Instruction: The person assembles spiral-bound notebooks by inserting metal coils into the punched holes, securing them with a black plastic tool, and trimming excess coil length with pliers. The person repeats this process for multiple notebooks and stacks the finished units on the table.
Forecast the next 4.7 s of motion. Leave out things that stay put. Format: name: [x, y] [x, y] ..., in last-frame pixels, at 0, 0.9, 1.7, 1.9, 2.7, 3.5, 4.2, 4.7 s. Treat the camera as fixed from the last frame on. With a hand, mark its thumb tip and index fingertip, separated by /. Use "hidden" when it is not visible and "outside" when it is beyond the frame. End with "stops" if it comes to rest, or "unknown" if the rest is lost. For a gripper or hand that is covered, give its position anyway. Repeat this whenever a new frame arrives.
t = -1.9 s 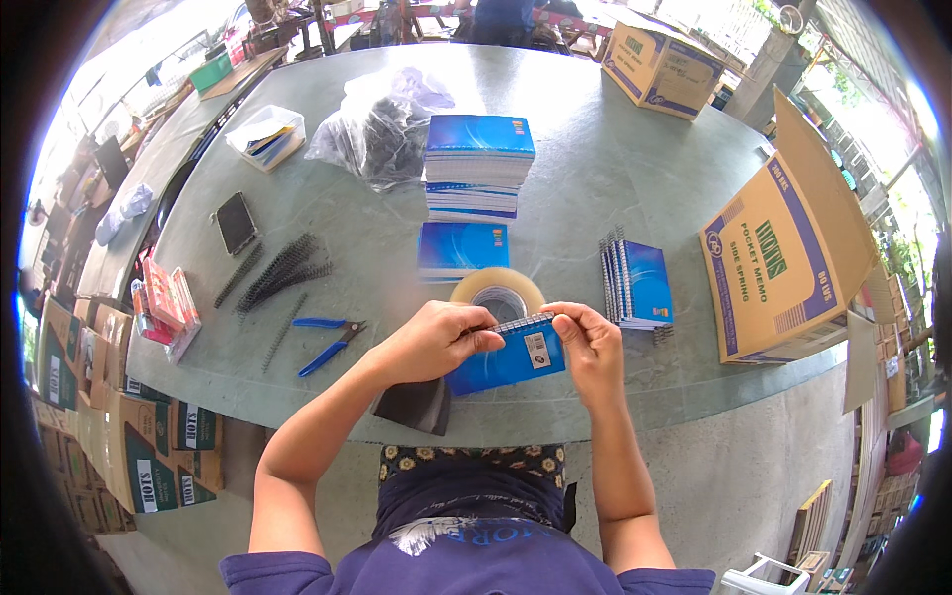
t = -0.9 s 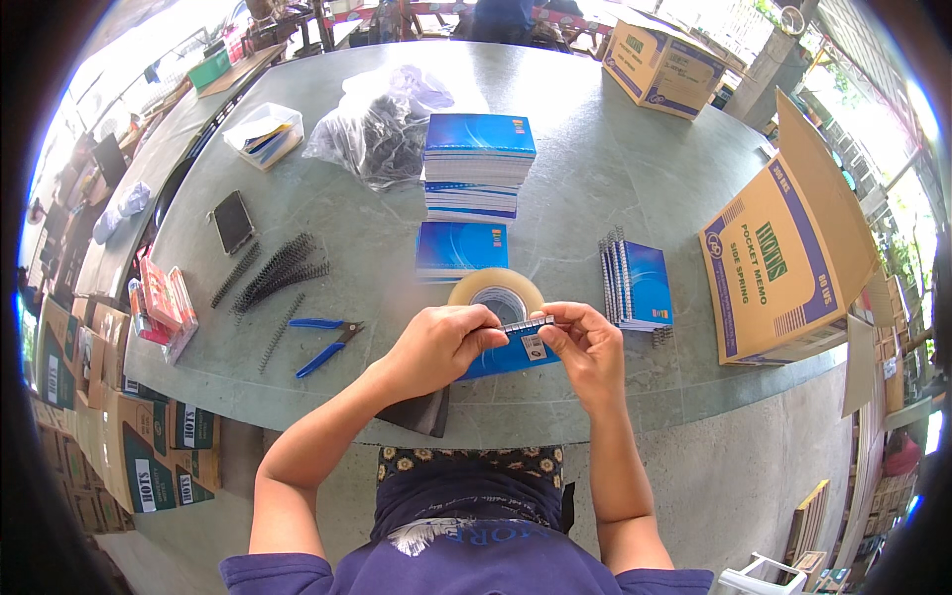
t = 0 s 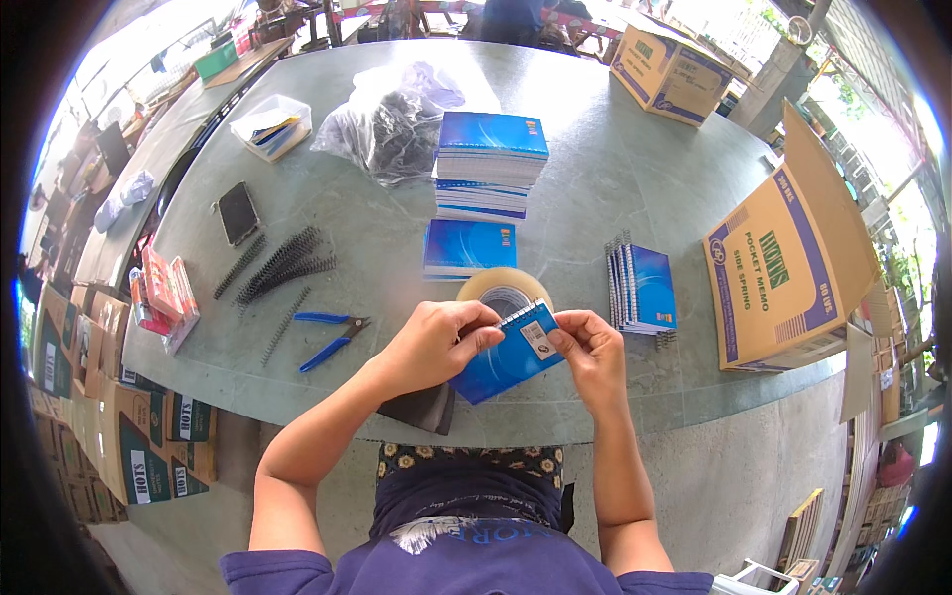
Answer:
blue spiral notebook: [506, 354] [524, 353] [527, 407] [527, 404] [539, 391] [541, 424] [546, 442] [548, 438]
blue-handled cutting pliers: [335, 335] [335, 335] [335, 335] [335, 335] [343, 326] [461, 387] [452, 390] [358, 333]
left hand: [496, 336]/[496, 324] [521, 334]/[516, 302] [503, 355]/[512, 343] [504, 356]/[512, 344] [354, 346]/[345, 313] [455, 399]/[476, 394] [448, 404]/[442, 403] [373, 349]/[374, 325]
right hand: [549, 331]/[549, 318] [543, 329]/[550, 318] [517, 359]/[513, 351] [516, 364]/[513, 351] [542, 343]/[541, 338] [521, 364]/[520, 370] [514, 385]/[511, 393] [540, 384]/[530, 385]

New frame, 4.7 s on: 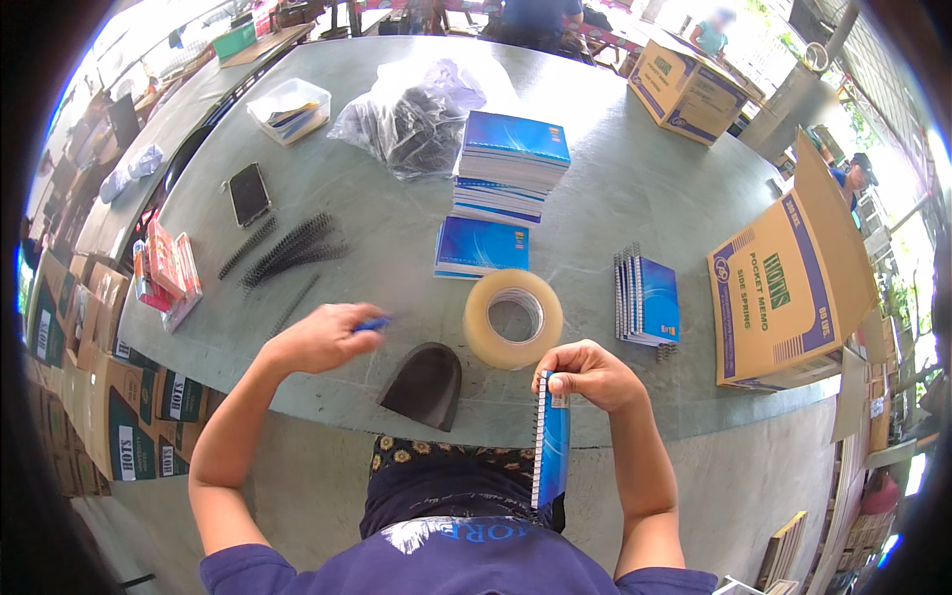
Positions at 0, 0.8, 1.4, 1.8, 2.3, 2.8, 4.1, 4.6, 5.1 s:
blue spiral notebook: [552, 439] [555, 352] [655, 299] stops
blue spiral notebook: [483, 242] [483, 242] [483, 242] [483, 242] [481, 243] [524, 301] [515, 313] [509, 315] [503, 315]
blue-handled cutting pliers: [367, 324] [327, 314] stops
black spiral coil: [297, 302] hidden hidden hidden hidden hidden [467, 299] [447, 290] [462, 292]
left hand: [381, 341]/[382, 317] [538, 332]/[543, 332] [482, 302]/[486, 286] [446, 277]/[453, 261] [442, 271]/[455, 252] [286, 281]/[286, 277] [472, 308]/[469, 304] [456, 298]/[454, 280] [456, 311]/[442, 296]
right hand: [548, 385]/[537, 386] [610, 332]/[604, 299] [672, 304]/[677, 294] [674, 308]/[680, 300] [659, 297]/[665, 282] [531, 308]/[532, 294] [502, 309]/[498, 296] [483, 299]/[490, 294] [481, 308]/[495, 285]

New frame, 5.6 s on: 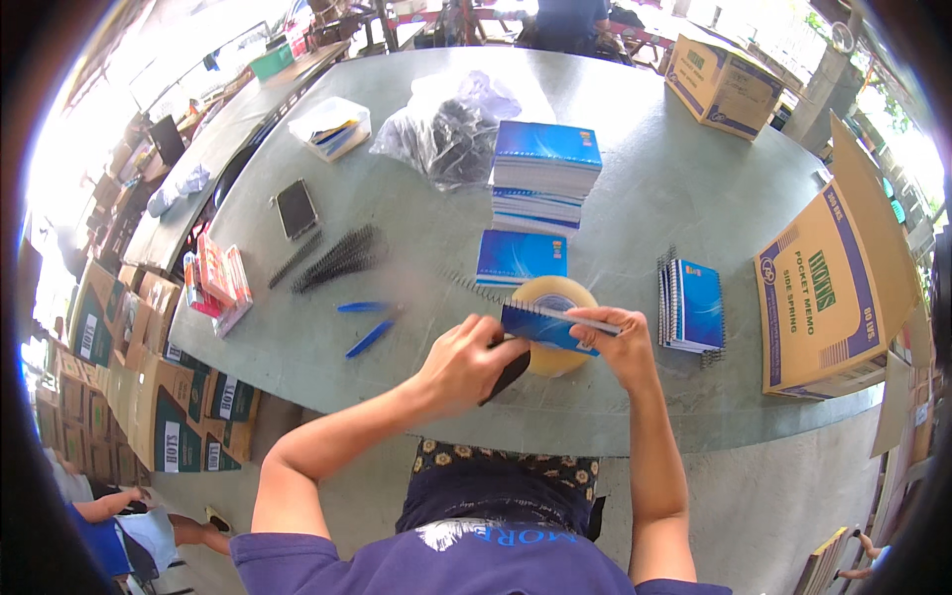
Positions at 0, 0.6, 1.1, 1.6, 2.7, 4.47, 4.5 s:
blue spiral notebook: [553, 327] [583, 337] [589, 342] [568, 331] [539, 324] [700, 305] [700, 305]
blue spiral notebook: [522, 256] [522, 256] [522, 256] [522, 256] [522, 256] [572, 284] [571, 306]
black plastic tool: [506, 369] [542, 339] [568, 329] [477, 395] stops
black spiral coil: [498, 296] [566, 327] [592, 340] [563, 323] [525, 310] [682, 301] [682, 301]
left hand: [500, 361]/[525, 346] [526, 325]/[542, 306] [559, 319]/[576, 295] [521, 349]/[526, 323] [611, 351]/[620, 334] [531, 292]/[539, 274] [542, 306]/[551, 289]
right hand: [574, 329]/[571, 311] [570, 353]/[572, 330] [573, 351]/[564, 332] [573, 338]/[574, 311] [598, 350]/[599, 340] [607, 313]/[617, 281] [583, 314]/[587, 286]

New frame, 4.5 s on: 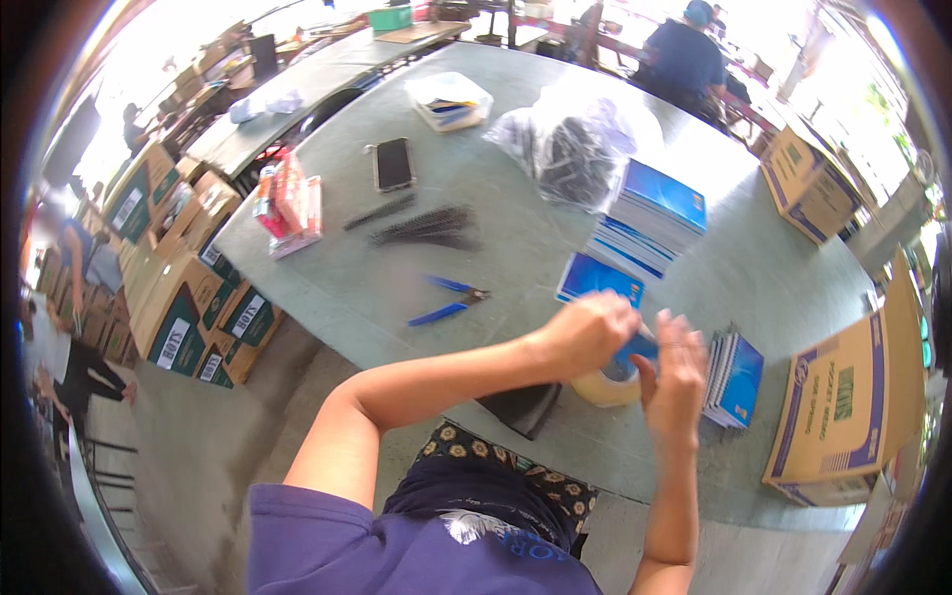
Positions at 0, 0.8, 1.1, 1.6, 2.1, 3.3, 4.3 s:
blue spiral notebook: [634, 345] [615, 344] [610, 341] [609, 346] [606, 347] [626, 358] [646, 372]
black plastic tool: [524, 405] [524, 405] [524, 405] [524, 405] [524, 405] [584, 360] [614, 398]
black spiral coil: hidden [432, 214] [580, 320] [570, 323] [578, 319] [585, 314] [635, 356]
left hand: [612, 337]/[623, 324] [437, 222]/[434, 210] [571, 343]/[588, 325] [569, 321]/[569, 324] [564, 321]/[569, 308] [586, 351]/[607, 342] [624, 379]/[648, 369]
right hand: [645, 356]/[657, 332] [627, 347]/[632, 329] [621, 334]/[620, 322] [615, 340]/[613, 328] [609, 343]/[605, 329] [632, 372]/[634, 357] [631, 382]/[633, 359]

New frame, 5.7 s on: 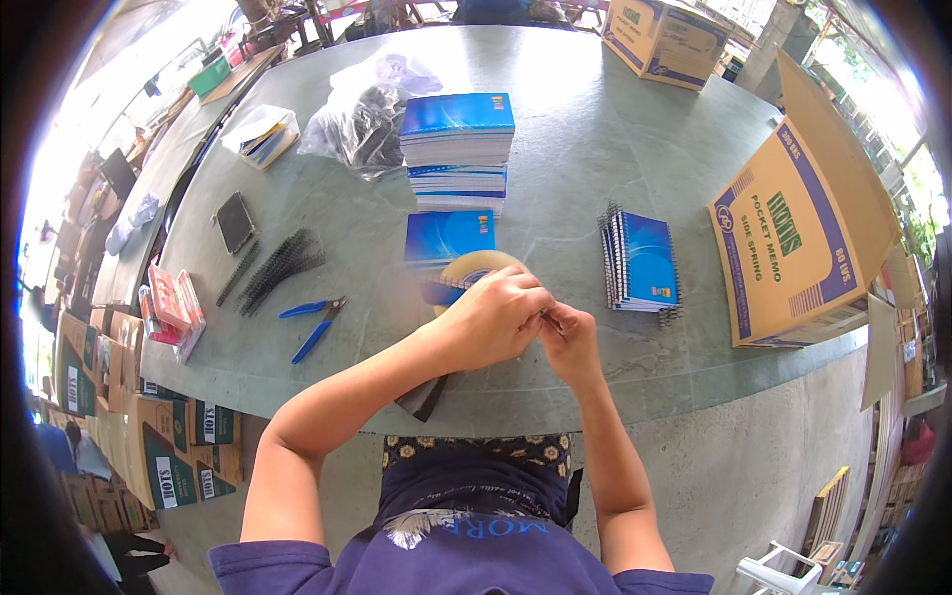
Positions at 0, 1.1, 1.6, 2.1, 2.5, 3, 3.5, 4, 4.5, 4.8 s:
blue spiral notebook: [464, 297] [647, 263] stops
blue spiral notebook: [449, 235] [449, 235] [450, 236] [462, 292] [482, 286] [472, 295] [475, 289] [476, 289] [476, 292] [488, 298]
black plastic tool: [424, 397] [424, 397] [424, 397] [424, 397] [424, 397] [424, 397] [424, 397] [424, 397] [424, 397] [420, 377]
black spiral coil: [454, 287] [624, 261] stops
black spiral coil: hidden hidden hidden hidden hidden [290, 259] [389, 306] [428, 279] [434, 272] [408, 287]
left hand: [537, 320]/[545, 307] [461, 291]/[460, 277] [415, 273]/[421, 257] [343, 255]/[350, 246] [297, 266]/[289, 264] [289, 266]/[284, 255] [437, 296]/[432, 283] [428, 288]/[423, 271] [430, 282]/[422, 262] [417, 362]/[417, 335]
right hand: [530, 319]/[525, 302] [673, 269]/[680, 259] [651, 261]/[661, 239] [469, 286]/[468, 275] [484, 285]/[488, 271] [478, 287]/[468, 274] [474, 282]/[463, 267] [472, 289]/[459, 273] [457, 283]/[457, 259] [509, 297]/[509, 274]

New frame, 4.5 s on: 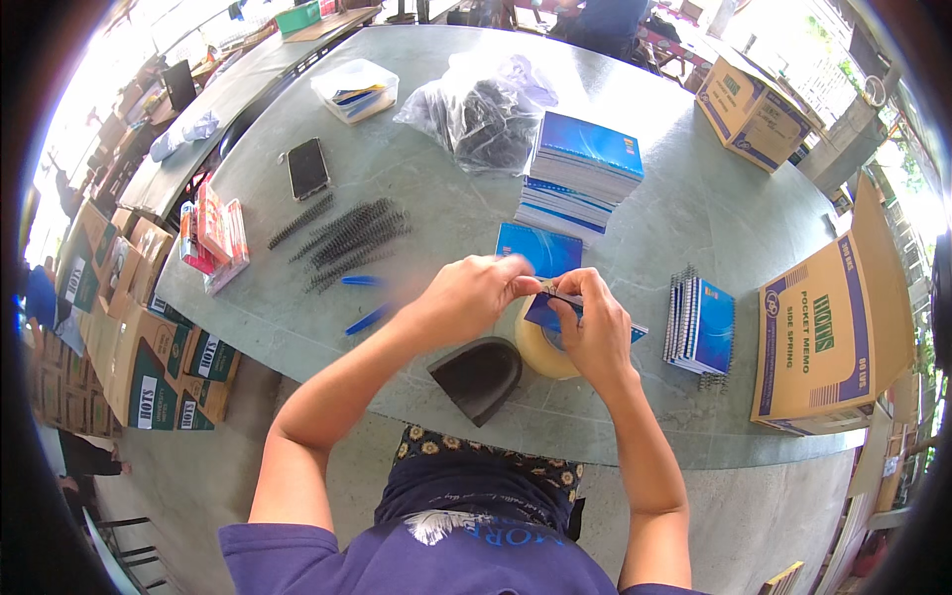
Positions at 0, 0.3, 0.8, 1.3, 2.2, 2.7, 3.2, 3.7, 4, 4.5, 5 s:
blue spiral notebook: [562, 315] [570, 324] [579, 329] [589, 334] [613, 349] [585, 335] [547, 316] [732, 288] [713, 325] stops
blue spiral notebook: [538, 250] [538, 250] [538, 250] [538, 250] [538, 250] [538, 250] [538, 250] [538, 250] [538, 250] [536, 253] [632, 302]
black plastic tool: [476, 378] [485, 381] [522, 292] [552, 309] [592, 326] [478, 358] stops
black spiral coil: [535, 287] [500, 293] [547, 305] [575, 322] [576, 328] [577, 331] [533, 305] [725, 287] [691, 317] [698, 316] hidden
left hand: [530, 296]/[525, 273] [483, 366]/[492, 340] [523, 297]/[542, 276] [541, 300]/[563, 281] [591, 319]/[608, 296] [537, 340]/[561, 319] [612, 356]/[617, 344] [622, 317]/[637, 292] [563, 288]/[575, 272] [501, 275]/[510, 263] [576, 329]/[586, 318]
right hand: [553, 303]/[561, 281] [595, 329]/[599, 307] [595, 339]/[595, 321] [591, 342]/[590, 325] [586, 353]/[582, 331] [588, 342]/[589, 316] [601, 351]/[600, 338] [732, 344]/[743, 324] [693, 365]/[700, 350] [700, 363]/[706, 348] [662, 309]/[666, 303]

